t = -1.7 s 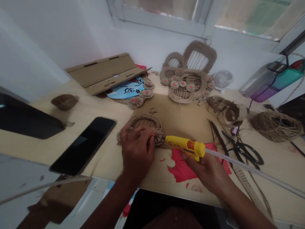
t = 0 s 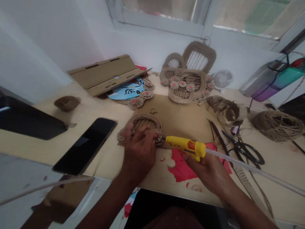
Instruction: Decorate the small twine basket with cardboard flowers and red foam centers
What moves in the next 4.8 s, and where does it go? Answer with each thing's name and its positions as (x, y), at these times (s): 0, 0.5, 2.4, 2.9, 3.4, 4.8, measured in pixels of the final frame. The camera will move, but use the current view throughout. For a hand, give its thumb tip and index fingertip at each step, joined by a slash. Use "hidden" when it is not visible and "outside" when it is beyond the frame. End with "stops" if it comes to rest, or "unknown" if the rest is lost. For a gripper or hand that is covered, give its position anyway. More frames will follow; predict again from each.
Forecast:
yellow hot glue gun: (186, 146) (187, 146) hidden hidden (286, 161) (203, 149)
cardboard flower with red foam center: (157, 137) (158, 137) (155, 136) (158, 136) (157, 136) (149, 129)
left hand: (152, 141)/(161, 134) (153, 140)/(160, 135) (145, 156)/(148, 153) (156, 142)/(158, 141) (157, 141)/(158, 137) (141, 129)/(141, 127)

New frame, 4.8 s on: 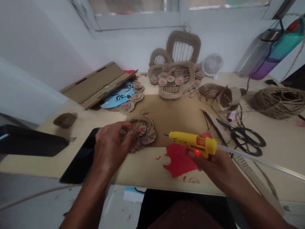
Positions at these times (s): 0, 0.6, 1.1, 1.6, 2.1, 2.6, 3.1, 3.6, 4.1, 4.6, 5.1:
yellow hot glue gun: (193, 142) (170, 137) (164, 134) (164, 137) (163, 132) (165, 135) (160, 137) (163, 131) (165, 132) (167, 130) (171, 132)
left hand: (131, 132)/(131, 129) (133, 135)/(134, 131) (128, 146)/(129, 140) (130, 154)/(129, 146) (131, 154)/(131, 147) (131, 154)/(131, 147) (130, 152)/(131, 146) (134, 131)/(136, 127) (135, 127)/(141, 126) (134, 129)/(142, 132) (136, 131)/(141, 129)
right hand: (188, 152)/(192, 160) (170, 146)/(167, 147) (166, 142)/(167, 145) (163, 144)/(167, 147) (163, 141)/(168, 147) (164, 143)/(170, 148) (162, 144)/(167, 150) (163, 141)/(169, 148) (163, 142)/(169, 148) (164, 140)/(169, 145) (169, 142)/(171, 147)

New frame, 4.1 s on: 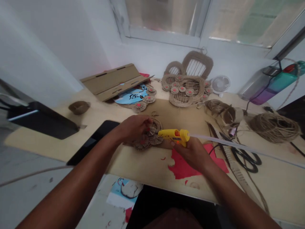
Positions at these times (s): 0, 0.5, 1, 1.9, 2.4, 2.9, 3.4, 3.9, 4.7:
yellow hot glue gun: (175, 135) (178, 133) (181, 136) (188, 137) (188, 138) (187, 138) (187, 139) (177, 139) (177, 139)
cardboard flower with red foam center: (152, 128) (152, 130) (151, 131) (154, 135) (155, 136) (154, 135) (155, 136) stops
left hand: (146, 126)/(151, 127) (145, 129)/(151, 132) (147, 130)/(152, 129) (154, 131)/(156, 131) (153, 134)/(155, 135) (151, 130)/(154, 132) (147, 144)/(152, 139) (148, 144)/(154, 139) (149, 142)/(158, 137)
right hand: (173, 144)/(176, 150) (175, 142)/(177, 147) (178, 144)/(179, 149) (183, 144)/(182, 147) (183, 145)/(182, 148) (183, 146)/(181, 147) (182, 146)/(181, 148) (175, 147)/(172, 147) (175, 146)/(172, 146)

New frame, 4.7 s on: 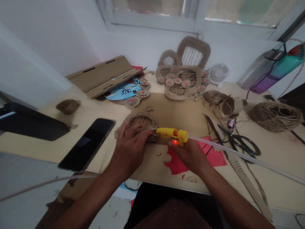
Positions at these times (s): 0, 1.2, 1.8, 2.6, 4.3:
yellow hot glue gun: (173, 134) (186, 130) stops
left hand: (143, 138)/(153, 133) (140, 139)/(153, 134) (142, 144)/(153, 135) stops
right hand: (170, 142)/(167, 142) (180, 136)/(175, 133) stops

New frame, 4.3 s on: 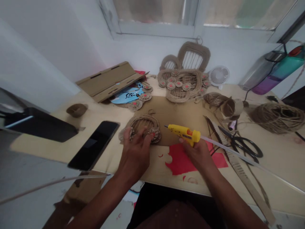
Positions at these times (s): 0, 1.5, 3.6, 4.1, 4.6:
yellow hot glue gun: (184, 132) outside (276, 157) stops
left hand: (144, 145)/(154, 138) (148, 144)/(156, 140) (131, 162)/(136, 155) (129, 171)/(135, 163) (136, 165)/(140, 159)
right hand: (179, 138)/(176, 136) outside (163, 135)/(162, 136) unknown

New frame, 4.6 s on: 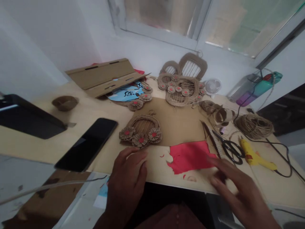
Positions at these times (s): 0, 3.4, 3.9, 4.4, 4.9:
small twine basket: (142, 130) (144, 130) (176, 117) (185, 113) (181, 99)
cardboard flower with red foam center: (154, 135) (156, 135) (192, 129) (199, 123) (195, 103)
left hand: (142, 164)/(147, 157) (115, 179)/(118, 179) (153, 111)/(158, 110) (174, 108)/(170, 110) (172, 98)/(168, 100)
right hand: (200, 166)/(195, 152) (154, 116)/(155, 113) (194, 106)/(197, 105) (208, 99)/(204, 101) (210, 105)/(200, 107)

